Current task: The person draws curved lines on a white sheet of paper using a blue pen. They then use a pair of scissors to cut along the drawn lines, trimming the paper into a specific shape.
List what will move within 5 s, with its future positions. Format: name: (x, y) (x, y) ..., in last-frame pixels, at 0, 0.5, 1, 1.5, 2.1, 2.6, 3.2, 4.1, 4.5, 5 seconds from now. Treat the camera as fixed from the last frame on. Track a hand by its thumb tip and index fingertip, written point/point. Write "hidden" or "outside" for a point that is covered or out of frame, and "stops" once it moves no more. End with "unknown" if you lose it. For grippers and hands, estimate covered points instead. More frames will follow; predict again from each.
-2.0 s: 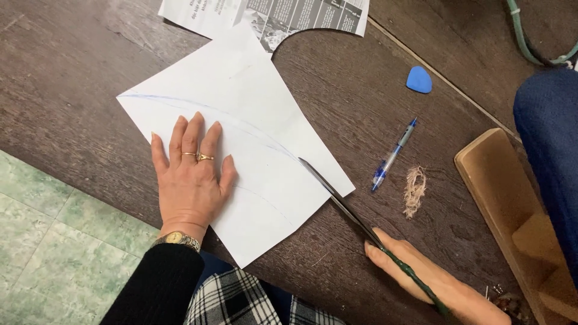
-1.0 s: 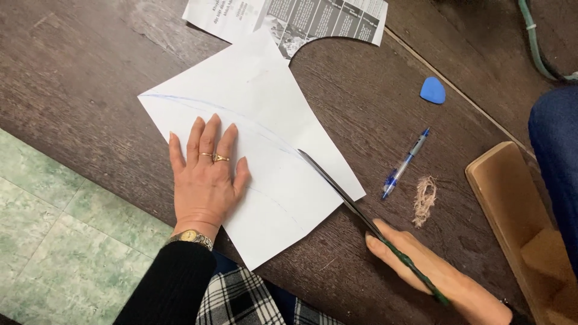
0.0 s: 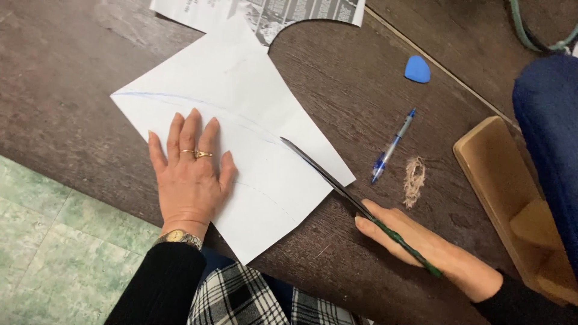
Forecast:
large scissors with green handles: (359, 207) (359, 207) (360, 207) (359, 206) (360, 205) (355, 201) (355, 199) (352, 192) (345, 183) (345, 179)
right hand: (355, 220)/(362, 234) (355, 221)/(356, 232) (358, 220)/(367, 234) (359, 220)/(337, 214) (357, 219)/(363, 233) (352, 214)/(345, 221) (351, 212)/(343, 219) (351, 207)/(357, 217) (341, 196)/(361, 208) (348, 195)/(349, 177)

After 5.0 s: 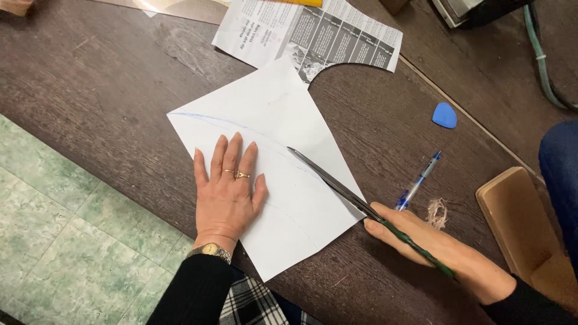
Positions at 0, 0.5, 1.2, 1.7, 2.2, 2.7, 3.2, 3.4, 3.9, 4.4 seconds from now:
large scissors with green handles: (368, 211) (365, 205) (358, 192) (351, 181) (342, 171) (332, 162) (328, 155) (319, 149) (310, 142) (300, 135)
left hand: (261, 176)/(254, 144) (261, 175)/(254, 145) (262, 178)/(251, 144) (262, 178)/(249, 146) (264, 179)/(250, 152) stops
right hand: (371, 228)/(372, 209) (361, 217)/(374, 228) (349, 197)/(356, 212) (342, 188)/(352, 202) (336, 179)/(343, 177) (328, 171)/(343, 183) (322, 160)/(341, 177) (313, 157)/(335, 171) (304, 152)/(330, 162) (292, 144)/(318, 156)

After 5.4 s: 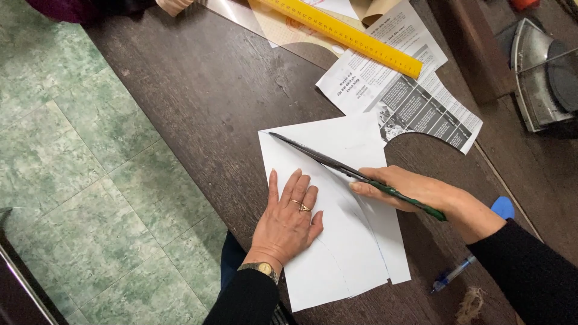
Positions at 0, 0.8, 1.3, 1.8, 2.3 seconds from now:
large scissors with green handles: (358, 175) (346, 164) (447, 301) (440, 321) outside
white paper sheet with blue curved lines: (324, 216) (322, 217) (316, 216) (312, 212) (322, 232)
left hand: (323, 213)/(315, 190) (322, 213)/(314, 190) (317, 207)/(314, 182) (312, 205)/(309, 173) (310, 195)/(308, 187)
right hand: (353, 182)/(369, 196) (338, 174)/(361, 181) (426, 312)/(440, 315) outside outside

